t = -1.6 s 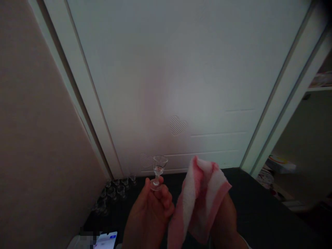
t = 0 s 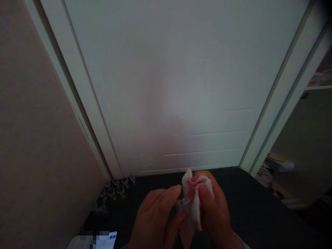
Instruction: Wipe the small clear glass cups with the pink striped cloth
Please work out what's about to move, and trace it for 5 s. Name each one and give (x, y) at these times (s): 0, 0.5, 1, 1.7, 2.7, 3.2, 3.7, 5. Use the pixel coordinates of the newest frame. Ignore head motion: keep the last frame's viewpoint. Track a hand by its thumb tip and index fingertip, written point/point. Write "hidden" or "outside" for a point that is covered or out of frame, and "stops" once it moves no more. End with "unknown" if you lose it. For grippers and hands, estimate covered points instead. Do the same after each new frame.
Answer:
small clear stemmed glass: (187, 199) (188, 200) (184, 203) (189, 204) (190, 204) (190, 206) (187, 212) (173, 201)
pink and white striped cloth: (195, 197) (195, 197) (192, 196) (195, 198) (192, 198) (193, 195) (190, 195) (187, 199)
left hand: (180, 211)/(183, 188) (184, 215)/(186, 196) (185, 218)/(184, 200) (189, 216)/(187, 202) (187, 228)/(189, 225) (181, 220)/(188, 229) (179, 221)/(182, 236) (165, 210)/(166, 201)
right hand: (198, 183)/(191, 189) (202, 179)/(191, 191) (184, 188)/(185, 192) (201, 179)/(188, 192) (200, 177)/(186, 191) (200, 193)/(189, 189) (191, 207)/(185, 194) (180, 205)/(185, 208)

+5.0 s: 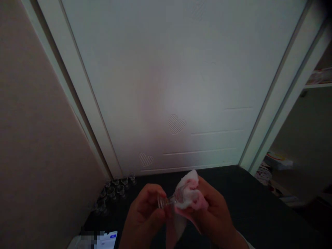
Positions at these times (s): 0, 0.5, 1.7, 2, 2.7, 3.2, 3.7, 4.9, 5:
small clear stemmed glass: (172, 200) (170, 198) (170, 190) (170, 189) (174, 186) (173, 187) (170, 191) (176, 188) (175, 188)
left hand: (164, 209)/(165, 201) (157, 197)/(164, 203) (166, 200)/(164, 188) (161, 192)/(163, 182) (169, 197)/(165, 177) (165, 195)/(163, 184) (155, 186)/(161, 207) (171, 193)/(171, 196) (169, 192)/(171, 204)
right hand: (179, 204)/(185, 207) (179, 207)/(189, 206) (184, 189)/(182, 195) (179, 193)/(174, 198) (182, 188)/(191, 197) (181, 191)/(180, 192) (177, 195)/(178, 202) (183, 186)/(181, 191) (182, 187)/(181, 191)

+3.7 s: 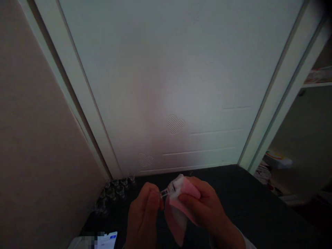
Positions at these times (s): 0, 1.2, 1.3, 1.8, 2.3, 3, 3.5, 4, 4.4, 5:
small clear stemmed glass: (169, 191) (175, 188) (174, 188) (172, 187) (176, 183) (169, 190) (172, 181) (173, 183) (170, 187) (170, 187)
pink and white striped cloth: (180, 201) (185, 198) (185, 198) (183, 198) (186, 195) (180, 201) (183, 196) (183, 197) (180, 200) (180, 199)
left hand: (154, 187)/(160, 208) (171, 194)/(171, 197) (168, 192)/(170, 204) (159, 183)/(169, 202) (170, 193)/(169, 180) (153, 185)/(161, 206) (161, 190)/(158, 174) (166, 192)/(163, 180) (158, 188)/(162, 197) (153, 188)/(160, 182)
right hand: (177, 195)/(177, 202) (182, 186)/(181, 191) (181, 187)/(180, 192) (179, 188)/(179, 195) (183, 178)/(183, 183) (175, 194)/(178, 201) (178, 182)/(177, 187) (181, 182)/(179, 188) (176, 190)/(176, 194) (178, 186)/(177, 192)

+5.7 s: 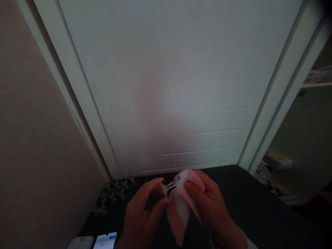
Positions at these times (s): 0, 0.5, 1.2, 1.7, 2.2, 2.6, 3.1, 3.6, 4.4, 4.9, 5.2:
small clear stemmed glass: (173, 184) (168, 188) (172, 182) (174, 184) (174, 188) (169, 187) (174, 193) (181, 201) (183, 197) (175, 199) (175, 195)
pink and white striped cloth: (184, 199) (179, 201) (182, 198) (184, 198) (185, 199) (180, 199) (183, 192) (190, 193) (192, 196) (189, 198) (189, 197)
left hand: (165, 195)/(163, 182) (156, 189)/(162, 200) (157, 189)/(157, 174) (165, 195)/(165, 182) (168, 196)/(168, 195) (153, 183)/(160, 207) (170, 190)/(170, 218) (177, 196)/(181, 227) (177, 195)/(178, 221) (163, 182)/(167, 218) (160, 179)/(168, 215)
right hand: (181, 182)/(179, 188) (174, 192)/(175, 197) (179, 184)/(178, 190) (181, 182)/(180, 188) (182, 187)/(181, 192) (176, 192)/(175, 197) (175, 187)/(180, 188) (189, 182)/(189, 191) (193, 182)/(188, 194) (183, 201)/(182, 205) (185, 200)/(183, 204)

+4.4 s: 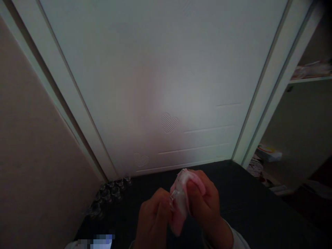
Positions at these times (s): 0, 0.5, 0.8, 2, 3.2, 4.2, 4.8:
small clear stemmed glass: (175, 196) (167, 199) (167, 194) (169, 194) (158, 196) (155, 199) (154, 198)
pink and white striped cloth: (184, 194) (180, 197) (181, 195) (185, 198) (175, 204) (173, 208) (170, 207)
left hand: (168, 195)/(171, 220) (154, 182)/(160, 218) (151, 180)/(161, 215) (168, 206)/(165, 186) (145, 200)/(153, 215) (143, 208)/(153, 210) (146, 208)/(154, 209)
right hand: (185, 180)/(181, 193) (174, 200)/(175, 204) (175, 199)/(176, 203) (177, 198)/(181, 200) (169, 202)/(169, 209) (163, 209)/(171, 216) (164, 204)/(165, 213)

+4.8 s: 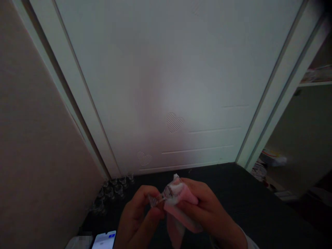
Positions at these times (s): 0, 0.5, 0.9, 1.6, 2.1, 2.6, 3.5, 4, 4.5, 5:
small clear stemmed glass: (164, 196) (169, 201) (166, 197) (162, 193) (169, 196) (167, 189) (168, 200) (171, 202) (174, 203) (177, 199)
pink and white striped cloth: (180, 205) (186, 209) (183, 207) (182, 197) (187, 192) (184, 186) (184, 205) (187, 207) (187, 199) (189, 194)
left hand: (159, 205)/(163, 207) (161, 211)/(167, 215) (163, 207)/(165, 208) (158, 208)/(161, 203) (161, 206)/(165, 204) (166, 201)/(166, 197) (171, 217)/(170, 210) (166, 223)/(168, 208) (174, 213)/(177, 204) (180, 211)/(183, 202)
right hand: (175, 202)/(173, 211) (178, 212)/(177, 217) (175, 202)/(172, 210) (181, 193)/(181, 178) (196, 166)/(186, 173) (196, 171)/(176, 172) (179, 204)/(171, 206) (180, 208)/(179, 211) (180, 202)/(183, 201) (187, 197)/(184, 202)

